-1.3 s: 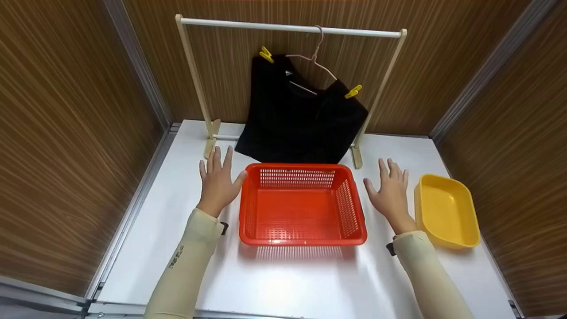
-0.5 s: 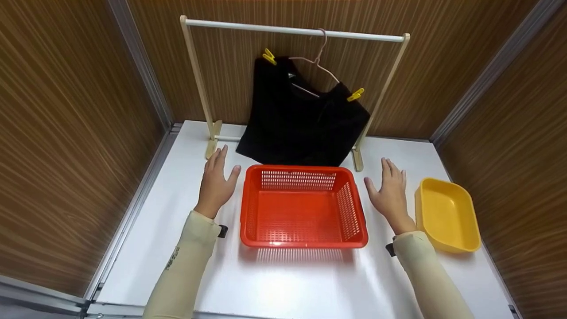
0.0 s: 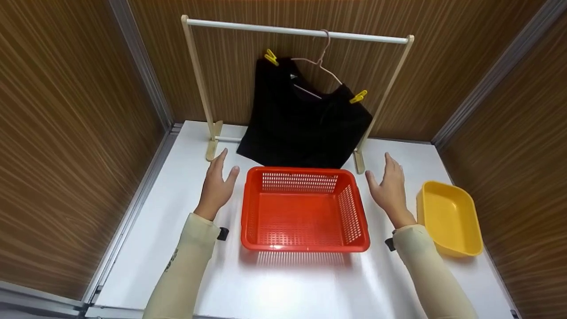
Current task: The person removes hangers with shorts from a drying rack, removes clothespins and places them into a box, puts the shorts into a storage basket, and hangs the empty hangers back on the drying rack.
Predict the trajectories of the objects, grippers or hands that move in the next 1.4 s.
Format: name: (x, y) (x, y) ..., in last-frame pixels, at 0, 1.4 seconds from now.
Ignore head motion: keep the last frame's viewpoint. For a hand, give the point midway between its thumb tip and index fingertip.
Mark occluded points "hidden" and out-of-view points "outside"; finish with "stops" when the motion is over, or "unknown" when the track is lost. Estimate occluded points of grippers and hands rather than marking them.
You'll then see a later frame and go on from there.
right hand: (381, 160) (365, 105)

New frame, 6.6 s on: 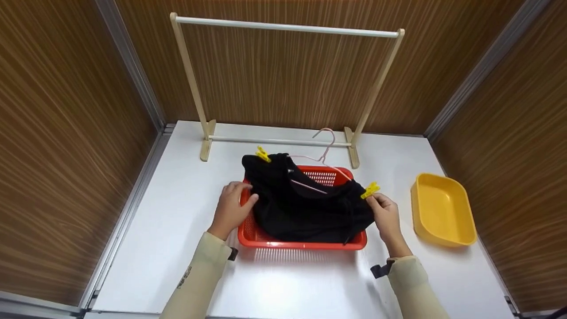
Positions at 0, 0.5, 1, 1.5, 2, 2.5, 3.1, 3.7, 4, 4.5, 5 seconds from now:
pink wire hanger: (322, 163) (316, 169) (308, 174) stops
yellow clothespin: (369, 191) (365, 190) (360, 190) (357, 188) (351, 190) (350, 189) (348, 191) (354, 191) (353, 190) stops
yellow clothespin: (263, 155) (256, 168) (250, 179) stops
right hand: (371, 195) (370, 197) (366, 196) (356, 186) (353, 188) (352, 188) (350, 192) (358, 192) (356, 191) (354, 190) (360, 187)

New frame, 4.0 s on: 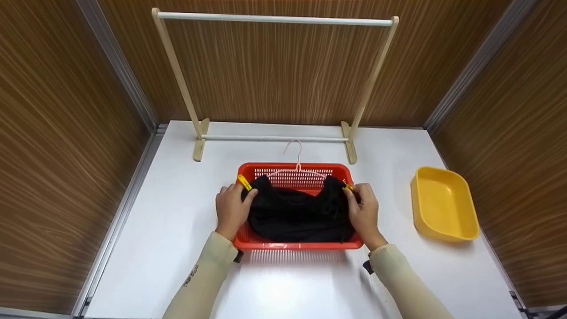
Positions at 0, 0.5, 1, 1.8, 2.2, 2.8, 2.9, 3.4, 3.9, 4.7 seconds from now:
right hand: (352, 189) (350, 188) (356, 184) (359, 183) (359, 182) (356, 181) (356, 182) (356, 181) (354, 183) (365, 182)

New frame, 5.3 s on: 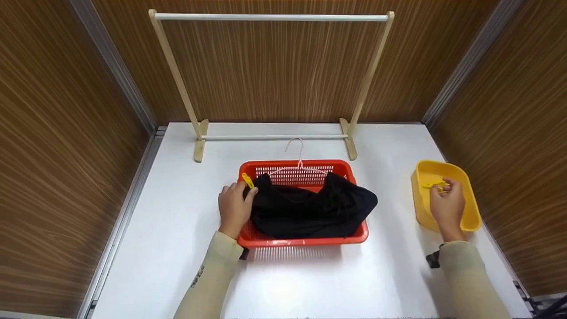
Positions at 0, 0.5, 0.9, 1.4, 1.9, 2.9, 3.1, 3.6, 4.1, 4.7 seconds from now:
yellow clothespin: (435, 185) (446, 194) (445, 197) (434, 208) stops
right hand: (443, 180) (458, 191) (457, 194) (454, 183) (374, 175) (354, 186) stops

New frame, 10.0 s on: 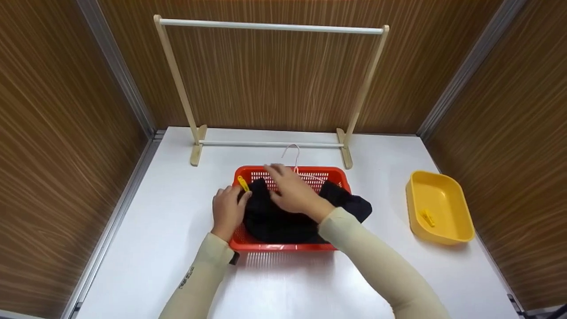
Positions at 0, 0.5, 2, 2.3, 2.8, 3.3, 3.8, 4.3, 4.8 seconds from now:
yellow clothespin: (243, 183) (238, 179) (249, 189) (249, 188) (250, 187) (250, 186) (249, 183) (257, 184) (323, 187)
right hand: (272, 176) (243, 185) (254, 189) (256, 187) (258, 185) (261, 182) (258, 179) (267, 179) (332, 181)

